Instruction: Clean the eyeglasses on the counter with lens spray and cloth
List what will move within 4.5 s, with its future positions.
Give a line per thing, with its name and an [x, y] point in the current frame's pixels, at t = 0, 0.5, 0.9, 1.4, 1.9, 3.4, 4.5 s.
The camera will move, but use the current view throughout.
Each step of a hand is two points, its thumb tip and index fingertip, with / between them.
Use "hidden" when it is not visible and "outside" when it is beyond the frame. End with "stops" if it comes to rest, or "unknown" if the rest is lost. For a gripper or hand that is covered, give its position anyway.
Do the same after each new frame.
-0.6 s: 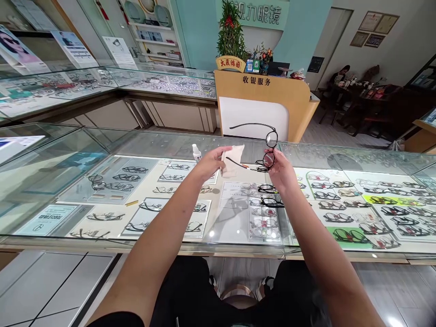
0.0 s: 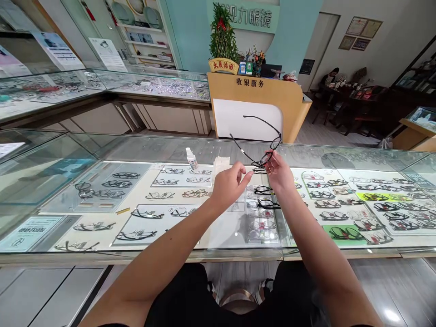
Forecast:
round black eyeglasses with orange tag: [270, 151] [258, 155] [257, 154] [258, 164] [251, 158] hidden hidden
left hand: [251, 173]/[246, 174] [249, 170]/[246, 163] [249, 170]/[245, 164] [246, 170]/[244, 165] [225, 152]/[227, 151] unknown
right hand: [273, 151]/[272, 152] [263, 156]/[261, 157] [262, 158]/[259, 158] [286, 145]/[276, 143] [279, 151]/[270, 149] unknown

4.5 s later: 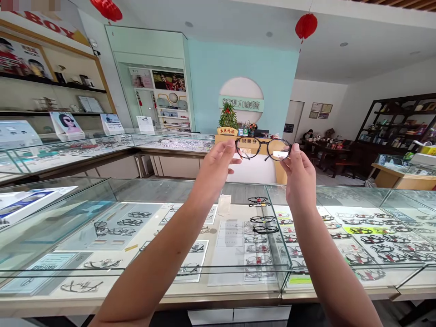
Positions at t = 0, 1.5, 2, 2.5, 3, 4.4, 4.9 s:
round black eyeglasses with orange tag: [263, 148] [244, 196] [245, 198] [245, 198] [241, 200] [241, 203] [259, 203]
left hand: [235, 138]/[239, 148] [232, 190]/[233, 192] [232, 191]/[233, 193] [232, 190]/[234, 193] [231, 189]/[235, 193] [242, 198]/[241, 203] [259, 204]/[258, 206]
right hand: [294, 146]/[283, 154] [257, 190]/[251, 194] [256, 190]/[250, 194] [257, 191]/[251, 195] [253, 196]/[252, 195] [246, 201]/[246, 201] [286, 180]/[286, 193]

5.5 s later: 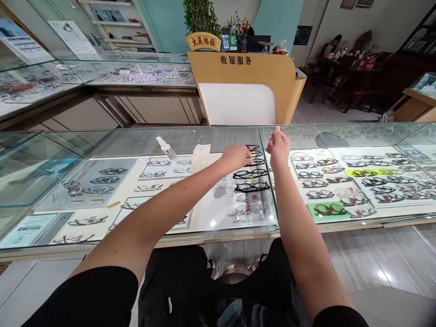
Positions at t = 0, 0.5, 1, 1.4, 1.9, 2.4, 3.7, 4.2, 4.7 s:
black eyeglasses with yellow tag: [255, 153] [252, 153] [246, 146] [212, 152] [217, 157] [219, 159] [221, 160] [202, 144] [199, 144]
left hand: [251, 161]/[250, 160] [246, 155]/[248, 156] [247, 148]/[244, 149] [212, 153]/[213, 153] [218, 159]/[220, 158] [219, 161]/[221, 159] [220, 160]/[221, 161] [199, 145]/[203, 147] [199, 145]/[200, 144]
right hand: [281, 120]/[274, 138] [274, 121]/[271, 138] [266, 135]/[272, 133] [234, 154]/[241, 150] [216, 160]/[227, 158] [217, 161]/[230, 159] [222, 157]/[226, 154] [232, 154]/[239, 149] [235, 148]/[245, 142]

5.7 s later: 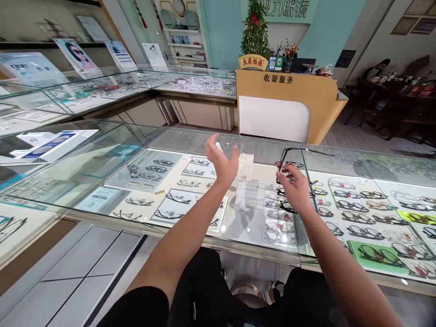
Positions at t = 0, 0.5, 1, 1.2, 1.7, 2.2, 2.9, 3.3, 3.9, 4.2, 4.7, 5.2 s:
black eyeglasses with yellow tag: [281, 165] [285, 163] [284, 162] [282, 164] [273, 169] [273, 170] [282, 163] [283, 163] [284, 163] [286, 162] [286, 162] [282, 163]
cream cleaning cloth: [245, 166] [245, 166] [245, 166] [245, 166] [245, 166] [245, 166] [245, 166] [245, 166] [245, 166] [245, 166] [249, 164] [255, 154]
small white lens spray bottle: [219, 148] [218, 153] [247, 163] [248, 166] [254, 168] [257, 170] [260, 168] [222, 151] stops
left hand: [235, 147]/[221, 134] [224, 153]/[218, 149] [238, 142]/[249, 166] [234, 142]/[247, 172] [260, 155]/[257, 176] [260, 158]/[257, 177] [262, 159]/[258, 173] [229, 154]/[228, 150] [230, 149]/[227, 141] [248, 182]/[251, 179] [241, 177]/[243, 175] [247, 149]/[244, 153]
right hand: [278, 173]/[276, 167] [282, 169]/[278, 167] [283, 168]/[277, 165] [280, 171]/[275, 168] [276, 177]/[268, 176] [276, 178]/[267, 177] [284, 169]/[275, 167] [286, 169]/[277, 166] [286, 167]/[279, 166] [287, 167]/[279, 165] [288, 167]/[280, 166] [284, 168]/[278, 170]

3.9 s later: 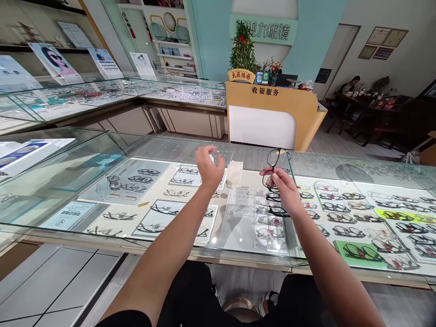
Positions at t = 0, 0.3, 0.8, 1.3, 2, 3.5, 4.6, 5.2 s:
black eyeglasses with yellow tag: [271, 169] [272, 168] [272, 168] [269, 169] [262, 174] [256, 181] [260, 177] [253, 184]
cream cleaning cloth: [234, 173] [234, 173] [236, 170] [241, 161] [251, 163] [260, 169] [260, 167] [255, 173]
left hand: [220, 157]/[217, 149] [238, 189]/[241, 186] [231, 184]/[233, 182] [237, 157]/[234, 160] [249, 161]/[248, 165] [254, 164]/[251, 177] [258, 171]/[256, 174] [254, 164]/[249, 176]
right hand: [273, 173]/[266, 172] [274, 173]/[266, 171] [274, 172]/[267, 172] [270, 174]/[265, 176] [264, 178]/[257, 180] [257, 185]/[248, 188] [264, 178]/[254, 183] [251, 188]/[246, 194]

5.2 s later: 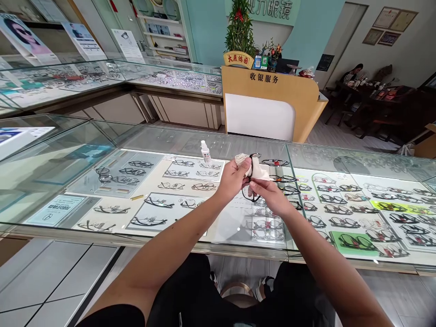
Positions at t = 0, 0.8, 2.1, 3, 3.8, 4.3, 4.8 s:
black eyeglasses with yellow tag: [251, 178] [253, 177] [253, 177] [270, 180] [265, 171] [263, 170] [270, 164]
cream cleaning cloth: [253, 167] [256, 166] [257, 167] [257, 152] [265, 184] [266, 183] [259, 174]
left hand: [252, 156]/[246, 169] [259, 163]/[252, 167] [254, 160]/[250, 169] [256, 171]/[260, 170] [272, 184]/[259, 186] [273, 187]/[260, 186] [261, 167]/[260, 175]
right hand: [249, 183]/[243, 189] [253, 180]/[247, 186] [252, 180]/[246, 183] [270, 167]/[260, 179] [267, 171]/[265, 175] [268, 171]/[267, 173] [274, 166]/[271, 168]

